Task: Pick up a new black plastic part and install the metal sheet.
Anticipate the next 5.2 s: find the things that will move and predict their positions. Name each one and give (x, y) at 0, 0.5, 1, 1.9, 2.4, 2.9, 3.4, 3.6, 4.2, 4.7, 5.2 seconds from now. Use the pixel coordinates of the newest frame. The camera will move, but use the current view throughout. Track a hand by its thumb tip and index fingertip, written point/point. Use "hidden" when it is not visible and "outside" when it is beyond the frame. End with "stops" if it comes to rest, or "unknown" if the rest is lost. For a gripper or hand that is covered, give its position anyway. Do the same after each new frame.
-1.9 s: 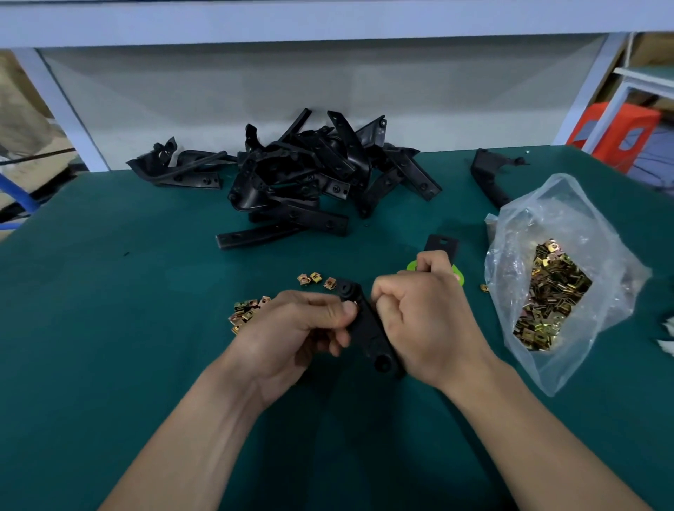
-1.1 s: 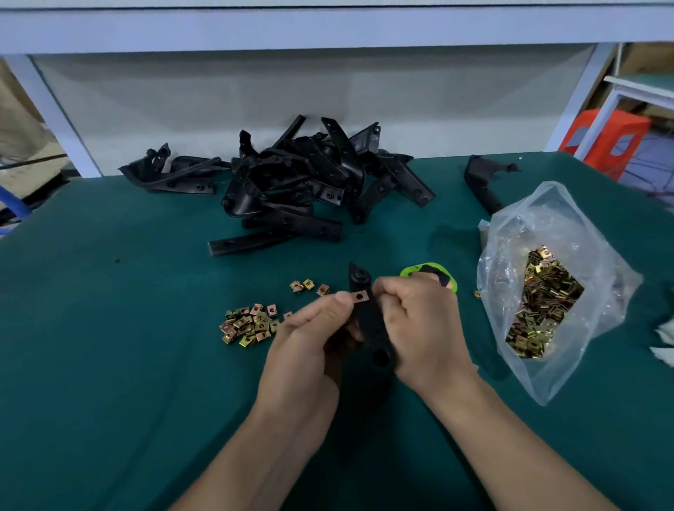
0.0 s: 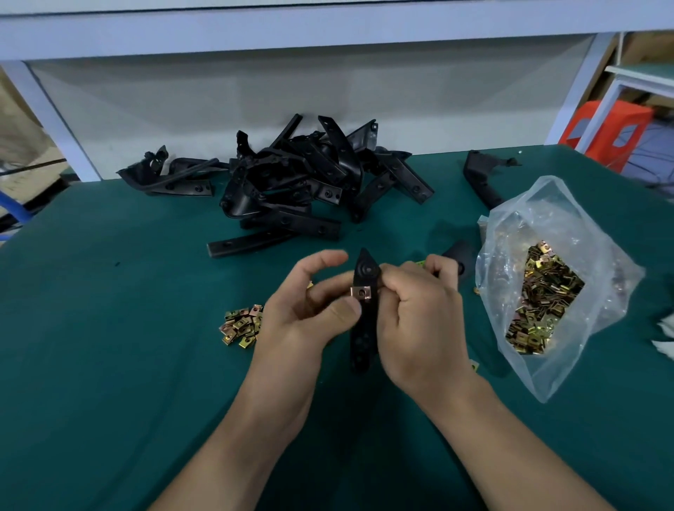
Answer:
black plastic angled bracket: (365, 325) (373, 310) (369, 312) (368, 308) (362, 344) (360, 354) (360, 339) (363, 336) (362, 338) (367, 329) (369, 324)
copper-coloured metal clip: (361, 293) (364, 292) (360, 298) (360, 301) (356, 303) (352, 305) (348, 306) (346, 306) (337, 321) (352, 300) hidden
left hand: (364, 307)/(355, 257) (372, 315)/(365, 293) (363, 315)/(364, 289) (358, 324)/(372, 297) (361, 304)/(347, 346) (365, 319)/(306, 351) (346, 290)/(329, 339) (344, 288)/(317, 334) (341, 315)/(304, 355) (348, 295)/(337, 342) (334, 284)/(332, 330)
right hand: (397, 280)/(382, 309) (399, 282)/(386, 310) (386, 295)/(380, 318) (387, 306)/(389, 320) (372, 303)/(379, 335) (376, 300)/(373, 335) (386, 295)/(374, 327) (387, 293)/(384, 330) (352, 311)/(359, 330) (387, 284)/(383, 320) (391, 287)/(372, 315)

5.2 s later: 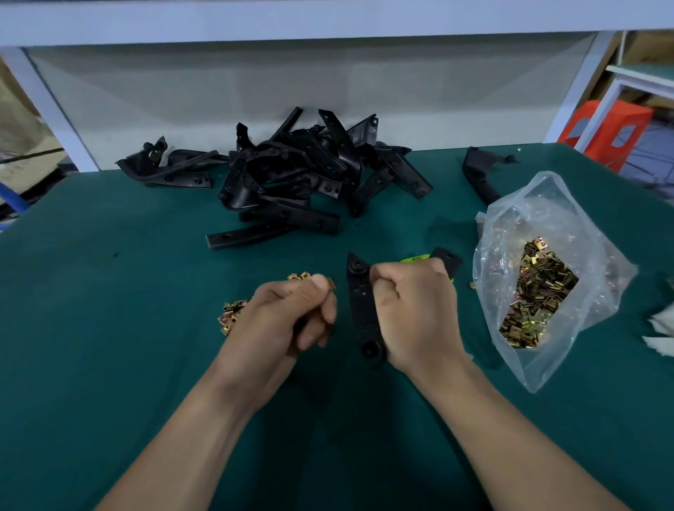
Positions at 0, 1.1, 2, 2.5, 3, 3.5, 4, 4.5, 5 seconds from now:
black plastic angled bracket: (366, 316) (365, 328) (363, 332) (365, 291) (400, 305) (451, 282) (405, 312) (389, 303) (395, 303)
copper-coloured metal clip: hidden (345, 310) (355, 305) (374, 291) (390, 280) (405, 270) (359, 311) (347, 288) (353, 286)
brass metal clip: hidden hidden hidden hidden hidden hidden hidden (321, 297) (341, 318)
left hand: (332, 276)/(329, 321) (347, 297)/(328, 348) (348, 296)/(344, 335) (329, 280)/(335, 300) (352, 292)/(356, 306) (398, 341)/(403, 322) (340, 301)/(350, 317) (311, 287)/(330, 294) (338, 313)/(344, 311)
right hand: (389, 280)/(369, 307) (389, 278)/(395, 312) (385, 281)/(382, 317) (406, 247)/(405, 229) (402, 235)/(401, 265) (468, 206)/(466, 239) (408, 235)/(408, 268) (402, 240)/(399, 265) (405, 239)/(403, 264)

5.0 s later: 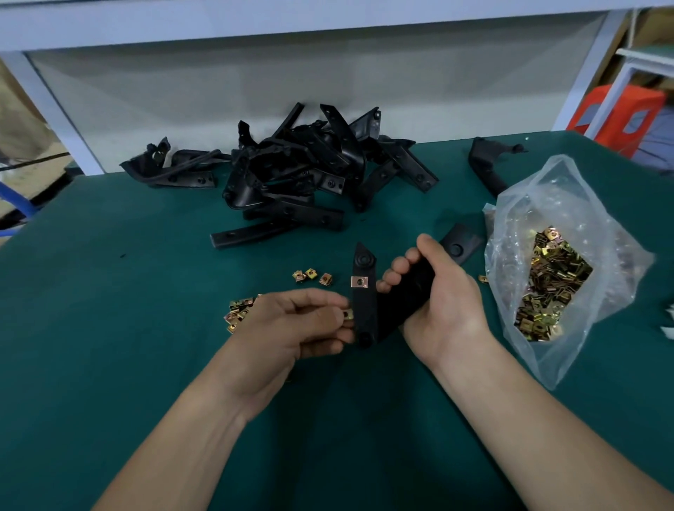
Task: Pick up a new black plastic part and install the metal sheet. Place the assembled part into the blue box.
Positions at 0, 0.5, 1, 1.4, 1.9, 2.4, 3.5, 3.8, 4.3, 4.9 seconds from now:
black plastic angled bracket: (402, 298) (403, 304) (404, 309) (412, 299) (380, 282) (633, 268) hidden hidden hidden hidden
black plastic angled bracket: (376, 181) (376, 181) (376, 181) (376, 181) (376, 181) (376, 181) (376, 181) (376, 181) (376, 181) (381, 165)
copper-coloured metal clip: (359, 281) (361, 292) (365, 296) (373, 273) (318, 265) (519, 230) hidden hidden hidden hidden
brass metal clip: (348, 314) (357, 335) (376, 335) (374, 314) hidden hidden hidden hidden hidden hidden
left hand: (344, 309)/(350, 308) (358, 339)/(363, 308) (376, 334)/(376, 286) (342, 286)/(383, 297) (337, 284)/(342, 268) (544, 267)/(585, 253) outside (585, 130)/(651, 92) (313, 272)/(317, 263) (309, 263)/(314, 280)
right hand: (412, 233)/(410, 258) (408, 235)/(411, 263) (415, 240)/(421, 268) (429, 236)/(432, 262) (390, 210)/(389, 242) (611, 272)/(585, 240) outside (635, 227)/(604, 234) (361, 214)/(365, 192) (373, 194)/(387, 177)

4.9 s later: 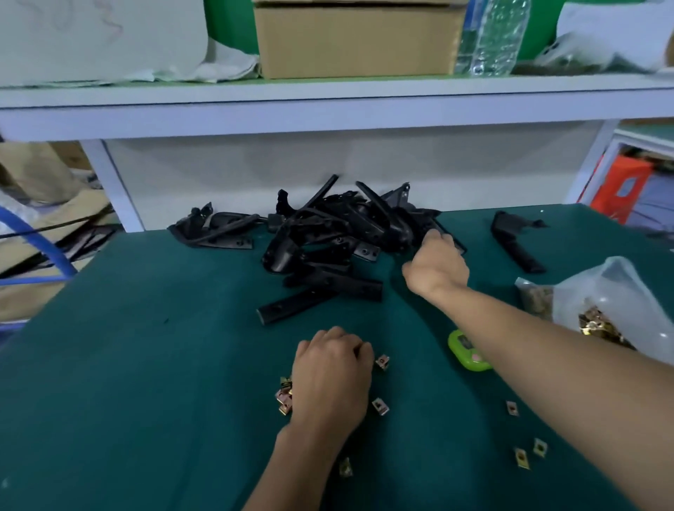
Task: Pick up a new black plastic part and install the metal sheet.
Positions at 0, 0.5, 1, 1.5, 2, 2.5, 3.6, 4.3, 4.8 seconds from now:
black plastic angled bracket: (419, 238) (406, 383) (430, 354) (505, 373) (444, 387) (476, 383) (509, 376) (456, 393) (441, 393)
left hand: (360, 338)/(363, 354) (371, 359)/(360, 309) (415, 381)/(417, 349) (377, 364)/(392, 359) (391, 403)/(391, 399) (372, 390)/(389, 378) (505, 457)/(512, 446) (411, 382)/(430, 360) (404, 380)/(428, 374)
right hand: (411, 264)/(424, 249) (424, 373)/(421, 356) (436, 336)/(421, 328) (447, 355)/(442, 336) (444, 403)/(448, 397) (478, 405)/(488, 397) (492, 399)/(514, 397) (452, 405)/(456, 400) (440, 405)/(438, 391)

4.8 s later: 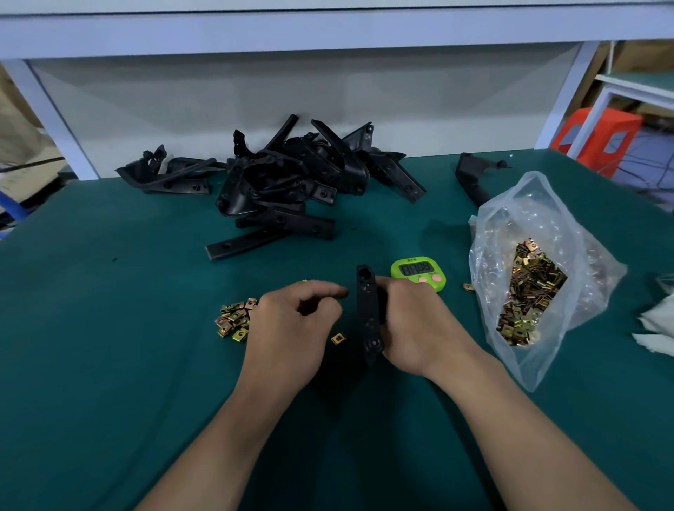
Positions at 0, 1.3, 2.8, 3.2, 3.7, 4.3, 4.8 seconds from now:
black plastic angled bracket: (371, 314) (374, 311) (369, 317) (370, 321) (364, 316) (353, 300) (357, 291)
brass metal clip: hidden hidden (345, 302) (352, 303) hidden hidden (313, 315)
left hand: (332, 301)/(351, 292) (338, 290)/(348, 279) (340, 307)/(350, 287) (349, 310)/(340, 280) (347, 304)/(340, 277) (347, 308)/(313, 246) (340, 302)/(300, 243)
right hand: (370, 326)/(367, 312) (385, 318)/(375, 303) (388, 308)/(376, 292) (388, 308)/(375, 298) (388, 309)/(377, 297) (362, 313)/(361, 225) (365, 304)/(346, 260)

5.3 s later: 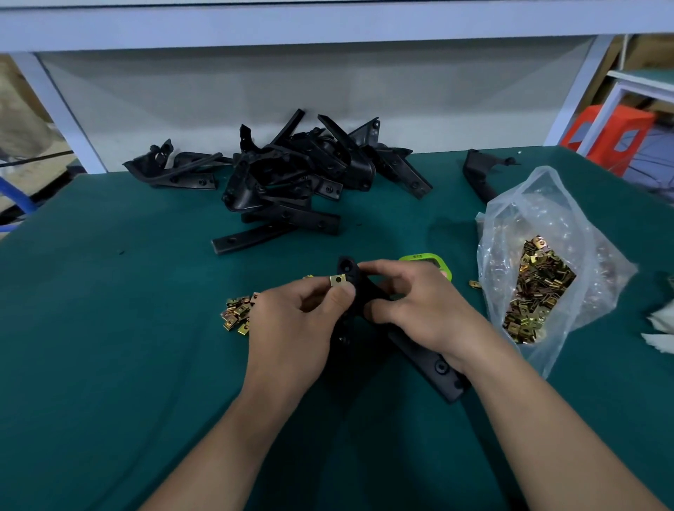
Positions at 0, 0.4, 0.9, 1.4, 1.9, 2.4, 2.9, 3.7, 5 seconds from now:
black plastic angled bracket: (384, 318) (388, 329) (389, 324) (385, 324) (379, 322) (410, 248) (393, 268) (389, 275) (382, 284)
brass metal clip: (337, 280) (345, 298) (339, 283) (337, 289) (332, 289) (403, 208) (372, 238) (365, 244) (349, 264)
left hand: (345, 281)/(356, 290) (341, 295)/(330, 322) (366, 288)/(357, 292) (354, 291)/(340, 316) (350, 287)/(327, 327) (348, 323)/(351, 299) (348, 324)/(348, 321) (324, 280)/(337, 277) (332, 301)/(335, 271)
right hand: (366, 309)/(349, 271) (370, 321)/(344, 287) (368, 305)/(352, 268) (362, 305)/(343, 267) (360, 299)/(341, 263) (404, 266)/(420, 256) (393, 293)/(405, 281) (385, 307)/(391, 288) (379, 312)/(384, 291)

